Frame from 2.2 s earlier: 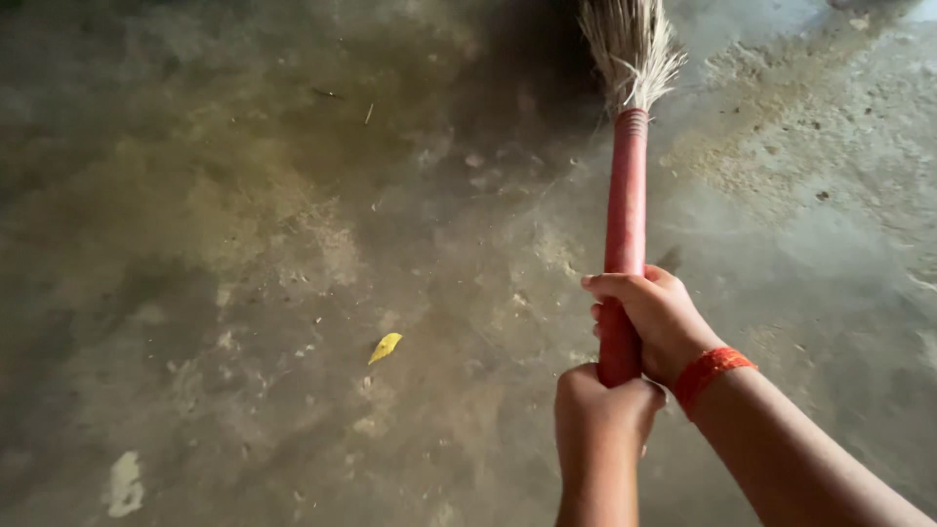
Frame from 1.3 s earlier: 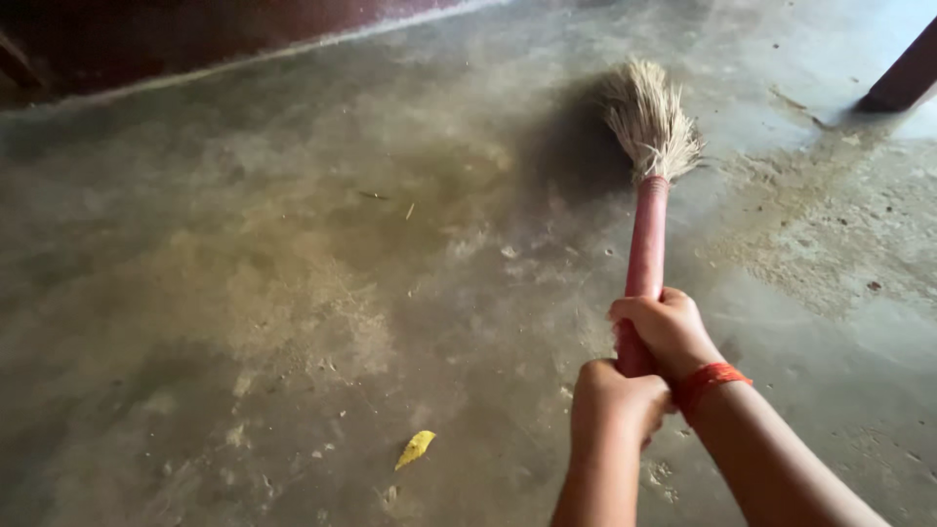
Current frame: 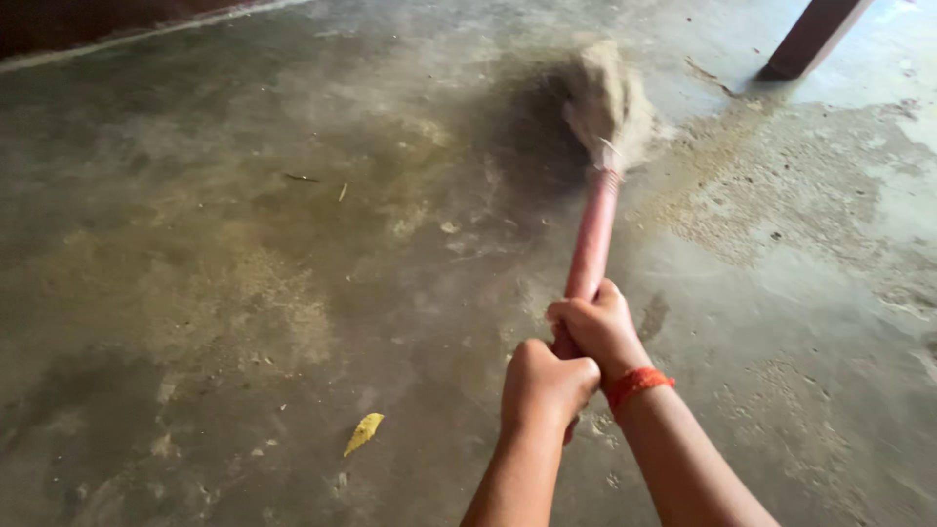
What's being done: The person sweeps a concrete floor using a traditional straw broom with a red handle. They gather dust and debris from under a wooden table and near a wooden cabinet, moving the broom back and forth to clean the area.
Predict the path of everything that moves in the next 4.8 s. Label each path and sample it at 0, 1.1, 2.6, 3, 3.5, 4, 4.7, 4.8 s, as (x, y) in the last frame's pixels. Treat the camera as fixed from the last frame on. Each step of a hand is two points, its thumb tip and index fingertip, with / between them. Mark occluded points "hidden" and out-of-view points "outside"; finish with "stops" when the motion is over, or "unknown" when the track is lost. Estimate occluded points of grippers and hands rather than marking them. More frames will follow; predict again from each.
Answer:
straw broom with red handle: (597, 217) (539, 194) (490, 175) (449, 208) (253, 185) (283, 235) (420, 198) (431, 197)
left hand: (576, 373)/(575, 386) (578, 359)/(574, 362) (524, 255)/(509, 272) (467, 270)/(473, 283) (375, 238)/(376, 259) (357, 281)/(344, 310) (463, 281)/(459, 297) (471, 293)/(465, 305)
right hand: (556, 305)/(569, 300) (524, 282)/(547, 263) (497, 314)/(521, 272) (466, 379)/(480, 351) (413, 353)/(400, 289) (353, 368)/(347, 370) (426, 363)/(441, 341) (439, 372)/(451, 343)

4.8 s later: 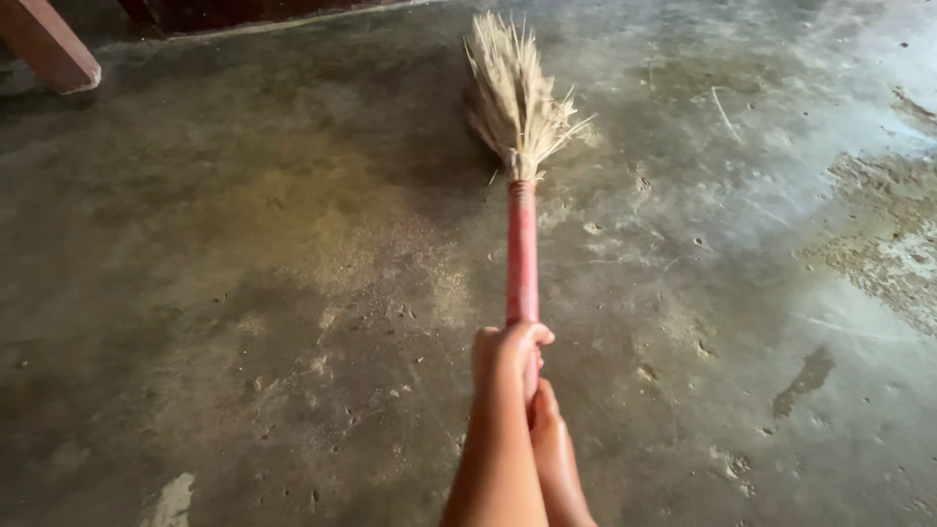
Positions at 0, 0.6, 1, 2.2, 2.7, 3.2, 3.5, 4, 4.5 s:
straw broom with red handle: (523, 231) (520, 188) (730, 226) (717, 231) (729, 285) (679, 183) (658, 200) (544, 141) (562, 168)
left hand: (546, 333)/(538, 344) (550, 271)/(527, 272) (693, 327)/(663, 325) (648, 366)/(627, 357) (626, 400)/(615, 399) (684, 312)/(672, 335) (630, 312)/(620, 333) (610, 258)/(598, 278) (596, 288)/(584, 315)
right hand: (500, 406)/(517, 380) (586, 266)/(555, 281) (673, 262)/(670, 272) (670, 265)/(672, 278) (643, 326)/(676, 332) (650, 276)/(659, 267) (605, 276)/(617, 276) (552, 240)/(560, 225) (553, 270)/(570, 254)

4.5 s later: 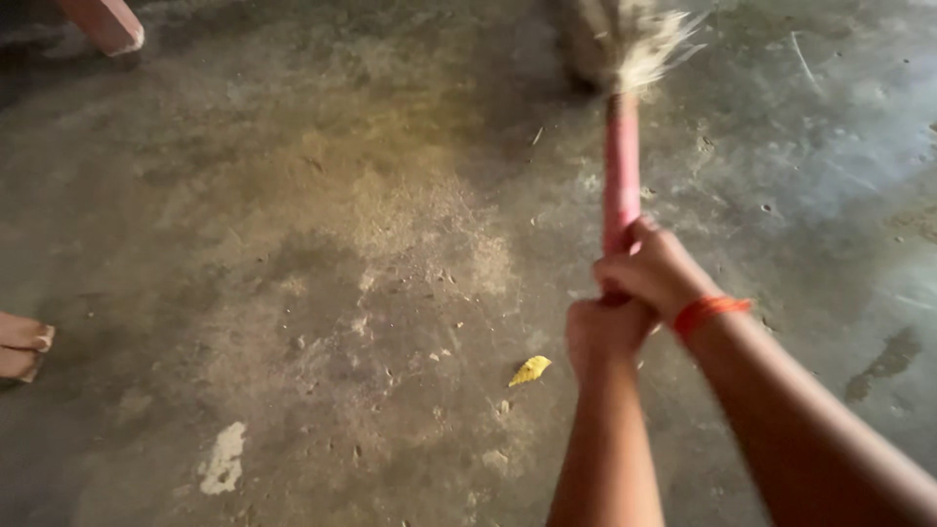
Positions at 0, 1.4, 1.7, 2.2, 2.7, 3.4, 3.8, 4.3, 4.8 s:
straw broom with red handle: (622, 146) (732, 192) (707, 220) (559, 245) (725, 267) (520, 272) (337, 278) (656, 262) (553, 221)
left hand: (651, 293)/(630, 321) (768, 338)/(764, 349) (751, 371)/(745, 390) (646, 447)/(646, 476) (773, 474)/(740, 489) outside (439, 511)/outside (717, 470)/(677, 465) (740, 463)/(719, 474)
right hand: (601, 268)/(620, 249) (707, 288)/(714, 276) (686, 325)/(707, 314) (577, 410)/(594, 354) (704, 398)/(712, 385) (487, 436)/(518, 401) (374, 466)/(399, 431) (615, 394)/(617, 399) (590, 387)/(583, 362)

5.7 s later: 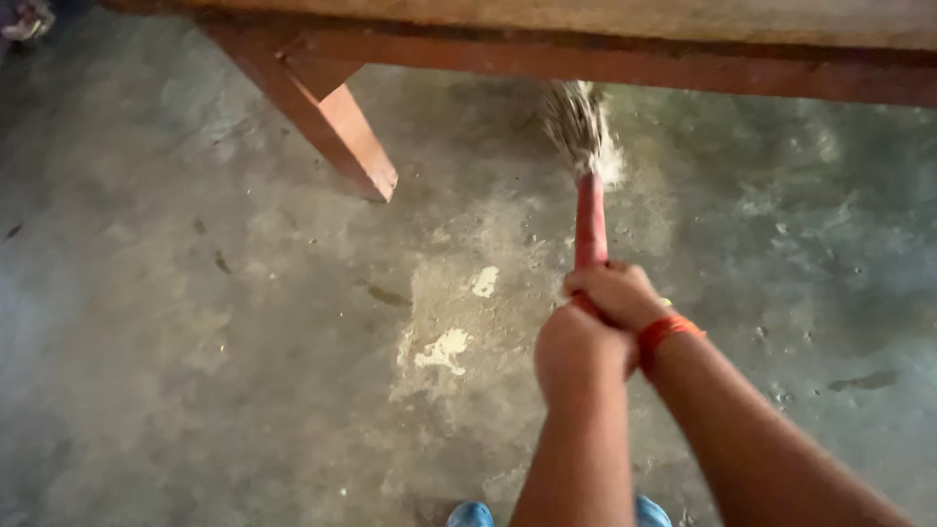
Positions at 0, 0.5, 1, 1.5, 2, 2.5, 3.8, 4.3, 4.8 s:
straw broom with red handle: (590, 205) (659, 164) (556, 178) (738, 233) (723, 290) (744, 319) (778, 378) outside (798, 437)
left hand: (616, 328)/(596, 334) (689, 248)/(656, 236) (609, 317)/(590, 308) (694, 344)/(676, 336) (666, 385)/(643, 391) (684, 451)/(677, 443) (685, 495)/(679, 463) outside (761, 517)/(751, 516)
right hand: (569, 284)/(576, 285) (634, 199)/(621, 206) (548, 249)/(549, 250) (681, 275)/(687, 284) (650, 330)/(652, 334) (676, 371)/(682, 372) (691, 411)/(699, 411) outside (743, 451)/(735, 455)

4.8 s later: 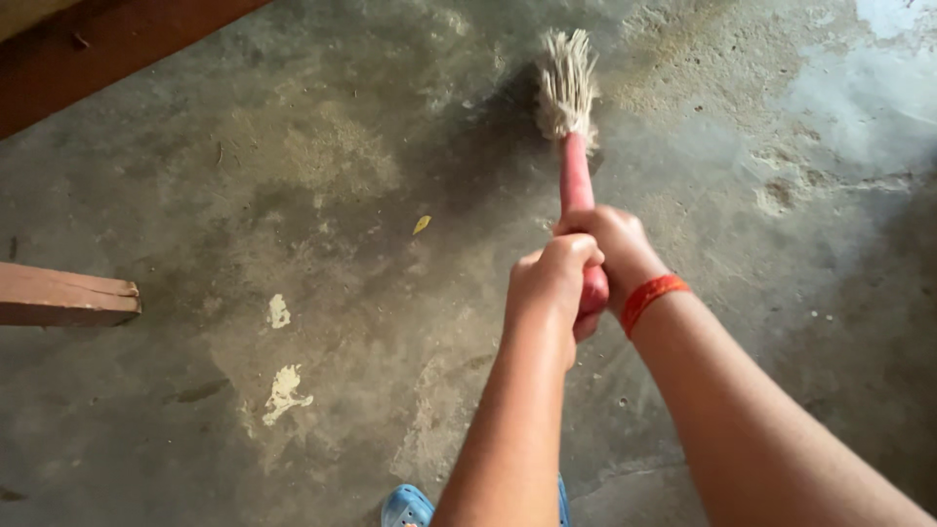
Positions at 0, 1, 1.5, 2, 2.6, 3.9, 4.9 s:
straw broom with red handle: (575, 173) (568, 208) (607, 148) (559, 215) (273, 198) (228, 175) (283, 181)
left hand: (595, 261)/(595, 266) (563, 340)/(547, 360) (616, 298)/(599, 292) (541, 355)/(532, 364) (375, 338)/(375, 347) (354, 249)/(332, 236) (424, 280)/(409, 276)
right hand: (562, 222)/(563, 230) (525, 288)/(548, 274) (578, 228)/(591, 226) (521, 300)/(530, 304) (324, 293)/(341, 273) (280, 212)/(305, 213) (348, 256)/(354, 240)

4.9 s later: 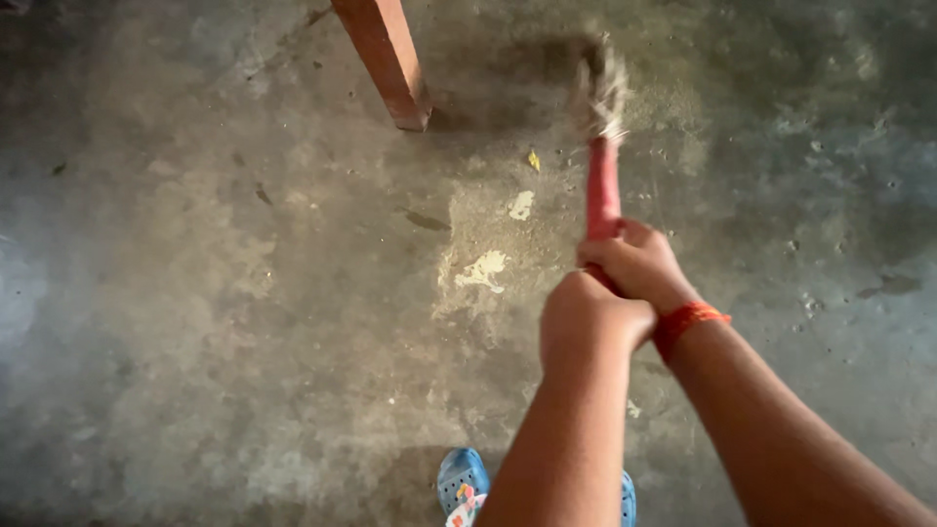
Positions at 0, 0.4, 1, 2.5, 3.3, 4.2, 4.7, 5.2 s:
straw broom with red handle: (603, 173) (643, 198) (457, 205) (678, 190) (787, 272) (743, 147) (765, 158) (575, 145)
left hand: (636, 319)/(616, 305) (659, 311)/(634, 301) (539, 315)/(527, 307) (622, 253)/(614, 257) (718, 327)/(710, 324) (718, 250)/(705, 251) (732, 257)/(713, 255) (542, 213)/(529, 214)
right hand: (582, 252)/(590, 245) (613, 260)/(618, 263) (481, 285)/(485, 262) (616, 229)/(613, 238) (720, 297)/(718, 306) (683, 222)/(694, 224) (695, 222)/(689, 240) (525, 187)/(530, 209)

